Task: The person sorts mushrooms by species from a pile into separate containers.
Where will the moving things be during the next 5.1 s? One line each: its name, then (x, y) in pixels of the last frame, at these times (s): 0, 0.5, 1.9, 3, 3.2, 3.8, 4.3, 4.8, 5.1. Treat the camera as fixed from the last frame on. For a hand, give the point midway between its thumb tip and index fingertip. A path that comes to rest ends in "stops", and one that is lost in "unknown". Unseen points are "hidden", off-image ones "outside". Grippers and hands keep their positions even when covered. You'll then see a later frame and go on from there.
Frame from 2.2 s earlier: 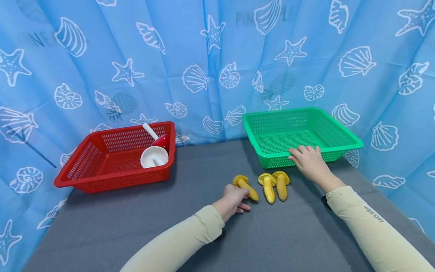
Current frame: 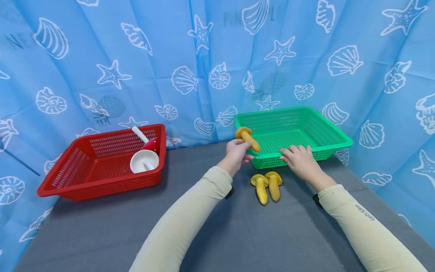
yellow mushroom: (247, 138) (252, 138) (283, 148) stops
left hand: (253, 141) (258, 141) (251, 151) (250, 175) (254, 179) (260, 188) (264, 190) stops

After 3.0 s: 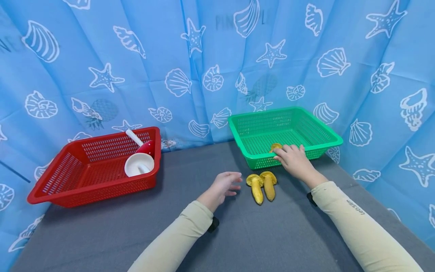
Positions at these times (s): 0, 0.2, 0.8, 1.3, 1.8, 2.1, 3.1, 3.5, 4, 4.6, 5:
bright yellow mushroom: (256, 187) (256, 187) (256, 187) (256, 187) (257, 187) (255, 188) (245, 178) (241, 171) (241, 160) (246, 148) (248, 143)
left hand: (245, 175) (249, 178) (254, 187) (259, 190) (261, 189) (258, 189) (247, 179) (243, 172) (244, 161) (249, 149) (252, 143)

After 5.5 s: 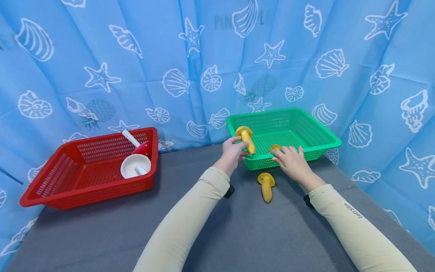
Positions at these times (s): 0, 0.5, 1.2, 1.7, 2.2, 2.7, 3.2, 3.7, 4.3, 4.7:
bright yellow mushroom: (247, 139) (248, 139) (262, 150) stops
left hand: (250, 139) (251, 140) (246, 148) (244, 160) (249, 171) (257, 180) (265, 186) (269, 186) (267, 187) (264, 188)

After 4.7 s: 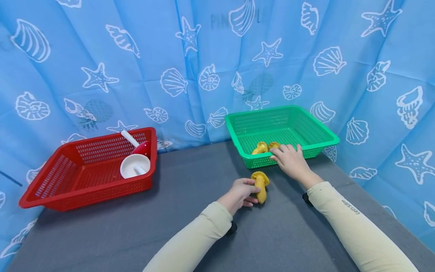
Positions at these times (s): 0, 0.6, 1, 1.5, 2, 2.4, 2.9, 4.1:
dark yellow mushroom: (260, 186) (253, 181) (250, 175) (250, 167) (248, 152) (247, 143) (243, 136) (253, 150)
left hand: (263, 186) (255, 181) (253, 175) (252, 166) (250, 152) (250, 143) (247, 136) (226, 145)

